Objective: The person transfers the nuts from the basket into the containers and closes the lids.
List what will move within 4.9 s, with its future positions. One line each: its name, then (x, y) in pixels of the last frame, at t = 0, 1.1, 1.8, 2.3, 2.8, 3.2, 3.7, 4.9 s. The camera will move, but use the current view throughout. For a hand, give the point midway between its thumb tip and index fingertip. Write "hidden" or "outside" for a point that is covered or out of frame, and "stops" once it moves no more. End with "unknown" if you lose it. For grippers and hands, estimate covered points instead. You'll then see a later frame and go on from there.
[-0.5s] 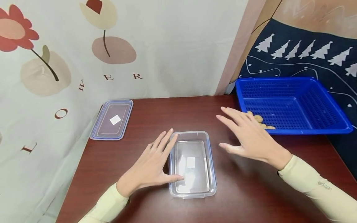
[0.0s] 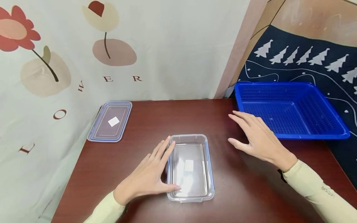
tan walnut: hidden hidden hidden (253, 128) (253, 125) (253, 122) (243, 124) (206, 136)
right hand: (225, 127) (239, 124) (248, 122) (246, 128) (248, 125) (247, 123) (239, 125) (201, 138)

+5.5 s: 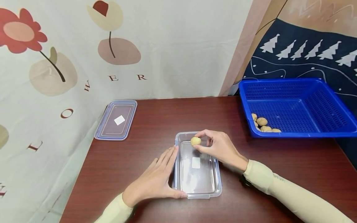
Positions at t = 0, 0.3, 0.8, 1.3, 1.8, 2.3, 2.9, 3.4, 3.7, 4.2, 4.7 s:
tan walnut: (196, 141) (192, 143) (187, 145) (191, 143) (195, 143) stops
right hand: (190, 143) (186, 144) (184, 142) (186, 142) (199, 134) (215, 126) (227, 119) (235, 116) (243, 113) (248, 113) (251, 114)

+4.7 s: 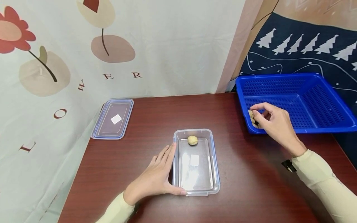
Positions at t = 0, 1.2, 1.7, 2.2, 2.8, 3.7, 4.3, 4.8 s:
tan walnut: hidden hidden hidden hidden hidden (255, 121) (257, 113) (256, 111)
right hand: (247, 111) (247, 114) (247, 116) (247, 118) (248, 124) (249, 122) (252, 113) (252, 109)

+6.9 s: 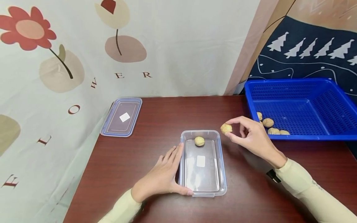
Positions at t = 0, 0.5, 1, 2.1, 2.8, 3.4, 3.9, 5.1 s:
tan walnut: (226, 129) (213, 135) (202, 141) (192, 151) stops
right hand: (222, 130) (209, 137) (198, 143) (193, 146) (206, 138) (225, 128) (238, 120) (254, 116)

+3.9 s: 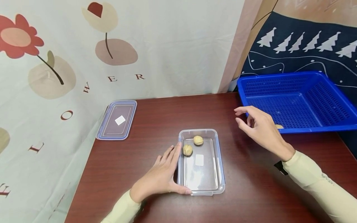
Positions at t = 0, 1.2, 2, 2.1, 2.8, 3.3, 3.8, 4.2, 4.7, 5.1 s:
small tan walnut: hidden hidden hidden hidden hidden (259, 126) (257, 119) (260, 114) (260, 110) (255, 114)
right hand: (232, 117) (248, 112) (250, 118) (250, 119) (250, 123) (255, 129) (252, 120) (254, 114) (254, 111) (249, 116)

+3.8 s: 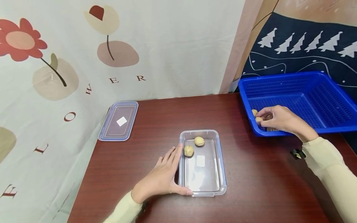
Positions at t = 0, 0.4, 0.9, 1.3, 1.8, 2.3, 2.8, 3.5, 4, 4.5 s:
small tan walnut: (259, 120) (261, 114) (261, 111) (256, 115) (246, 121) (235, 130) (224, 136) (212, 144) (209, 148) (206, 148)
right hand: (253, 121) (255, 115) (255, 112) (250, 116) (242, 123) (230, 132) (219, 138) (206, 145) stops

